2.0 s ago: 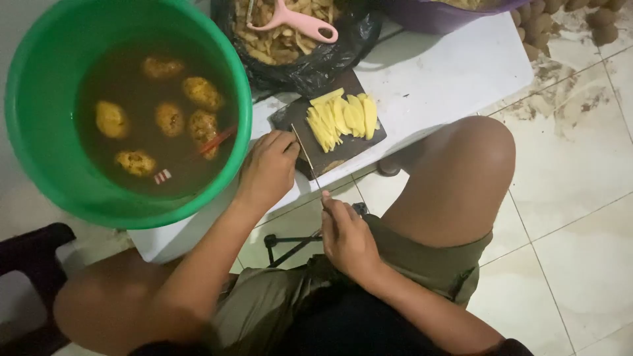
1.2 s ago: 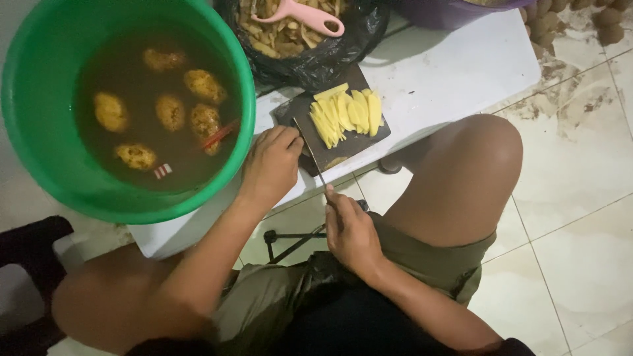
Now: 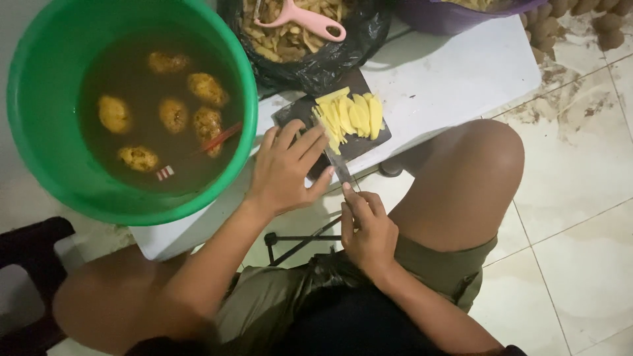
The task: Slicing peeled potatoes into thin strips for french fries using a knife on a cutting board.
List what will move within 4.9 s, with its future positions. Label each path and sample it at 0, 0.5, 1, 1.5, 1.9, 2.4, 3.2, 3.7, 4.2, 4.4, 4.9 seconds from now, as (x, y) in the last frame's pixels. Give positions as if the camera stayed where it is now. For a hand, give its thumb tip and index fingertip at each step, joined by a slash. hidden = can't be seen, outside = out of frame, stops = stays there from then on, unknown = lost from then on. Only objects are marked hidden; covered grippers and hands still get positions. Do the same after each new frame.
kitchen knife: (342, 172) (343, 174) (351, 163) (319, 179) (319, 181) (319, 180) (318, 178) (329, 178) (321, 182) stops
left hand: (333, 169)/(328, 140) (346, 172)/(335, 132) (297, 155)/(302, 148) stops
right hand: (347, 205)/(345, 192) (348, 206)/(344, 192) (357, 202)/(358, 180) (329, 215)/(327, 199) (328, 217)/(325, 199) (327, 216)/(325, 200) (327, 213)/(324, 200) (339, 219)/(337, 206) (330, 220)/(330, 208) (332, 220)/(329, 206) (329, 217)/(326, 204)

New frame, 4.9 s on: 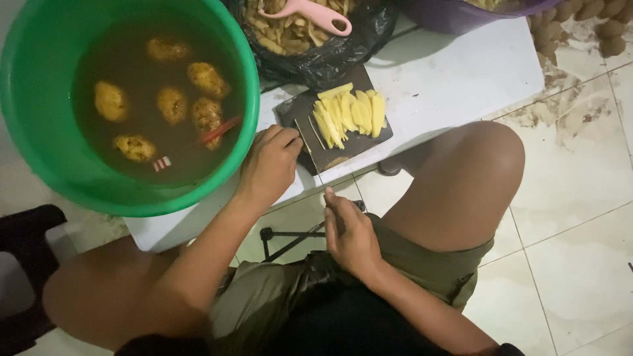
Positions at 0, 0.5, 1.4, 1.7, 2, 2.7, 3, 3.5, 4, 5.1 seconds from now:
kitchen knife: (319, 177) (327, 178) (320, 179) (319, 175) (333, 172) (338, 171) (333, 170) (318, 177) stops
left hand: (295, 152)/(301, 144) (295, 150)/(302, 143) (294, 152)/(300, 144) (294, 149)/(301, 143) (296, 148)/(300, 145) (332, 168)/(330, 130) (302, 157)/(295, 155) (293, 150)/(296, 149) stops
right hand: (328, 214)/(325, 201) (334, 215)/(332, 202) (329, 217)/(328, 203) (327, 210)/(324, 196) (339, 208)/(339, 197) (343, 209)/(340, 197) (341, 210)/(341, 191) (329, 214)/(327, 199) (326, 215)/(324, 201) (329, 217)/(328, 204)

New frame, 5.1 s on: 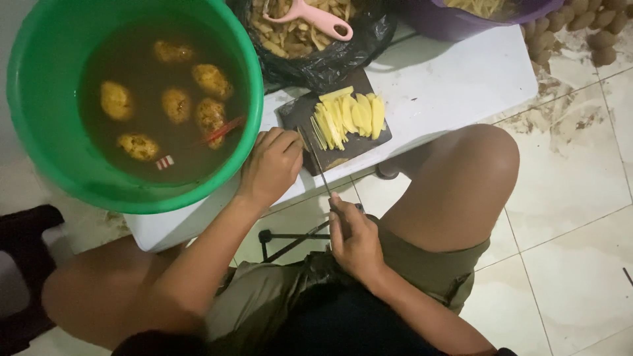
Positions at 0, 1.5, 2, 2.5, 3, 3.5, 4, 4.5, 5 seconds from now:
kitchen knife: (323, 179) (322, 177) (326, 178) (322, 180) (322, 179) (326, 172) (332, 187) (341, 182) (344, 184)
left hand: (298, 148)/(300, 147) (299, 149)/(301, 145) (296, 145)/(298, 144) (298, 145)/(298, 142) (298, 145)/(298, 143) (299, 146)/(297, 140) (334, 180)/(317, 147) (341, 183)/(332, 138) (345, 182)/(342, 135)
right hand: (331, 217)/(330, 204) (329, 210)/(326, 197) (335, 217)/(334, 206) (331, 217)/(329, 205) (330, 215)/(328, 202) (335, 208)/(338, 188) (332, 210)/(336, 188) (343, 210)/(346, 189) (349, 214)/(352, 196)

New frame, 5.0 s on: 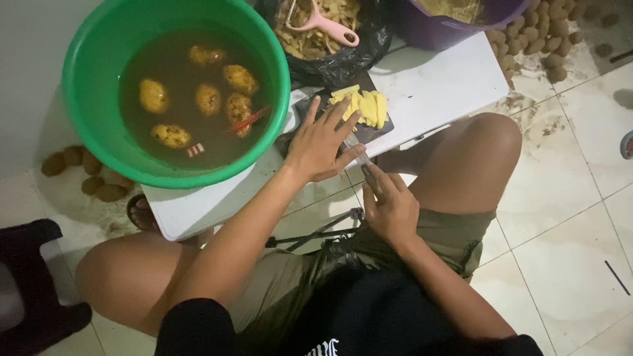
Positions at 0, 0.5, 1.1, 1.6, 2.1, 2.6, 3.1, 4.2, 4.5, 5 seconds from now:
kitchen knife: (362, 158) (370, 164) (378, 141) (341, 152) (354, 152) (354, 148) (336, 155) (338, 157) (351, 167) (347, 169)
left hand: (366, 150)/(359, 115) (356, 138)/(349, 97) (307, 140)/(309, 127) (315, 131)/(317, 119) (323, 141)/(341, 120) (324, 126)/(330, 107) (317, 127)/(315, 123) (317, 124)/(317, 124) (318, 125)/(317, 125) (320, 122)/(333, 106)
right hand: (368, 185)/(369, 169) (384, 202)/(386, 180) (398, 167)/(387, 157) (350, 178)/(350, 165) (358, 179)/(363, 160) (365, 174)/(361, 160) (349, 180)/(345, 170) (347, 179)/(346, 170) (361, 195)/(359, 184) (358, 187)/(354, 176)

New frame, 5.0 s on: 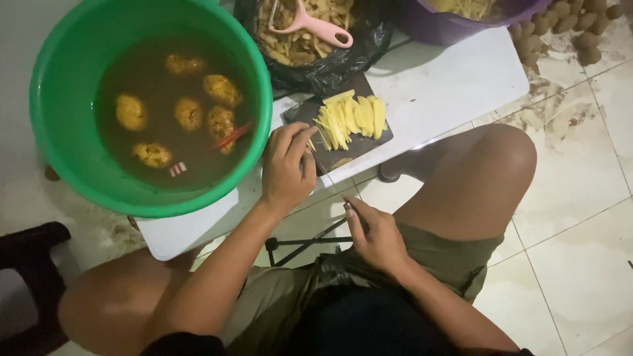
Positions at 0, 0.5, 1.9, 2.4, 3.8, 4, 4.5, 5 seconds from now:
kitchen knife: (338, 192) (345, 180) (351, 180) (348, 187) (335, 185) stops
potato slice: (311, 144) (329, 142) hidden hidden hidden hidden hidden hidden
potato slice: hidden hidden (353, 102) (330, 141) (311, 150) stops
left hand: (305, 146)/(319, 128) (333, 150)/(327, 136) (332, 107)/(345, 113) (330, 143)/(332, 138) (306, 149)/(309, 146) stops
right hand: (349, 213)/(346, 198) (355, 210)/(356, 190) (362, 215)/(363, 193) (358, 211)/(354, 195) (349, 213)/(345, 198) stops

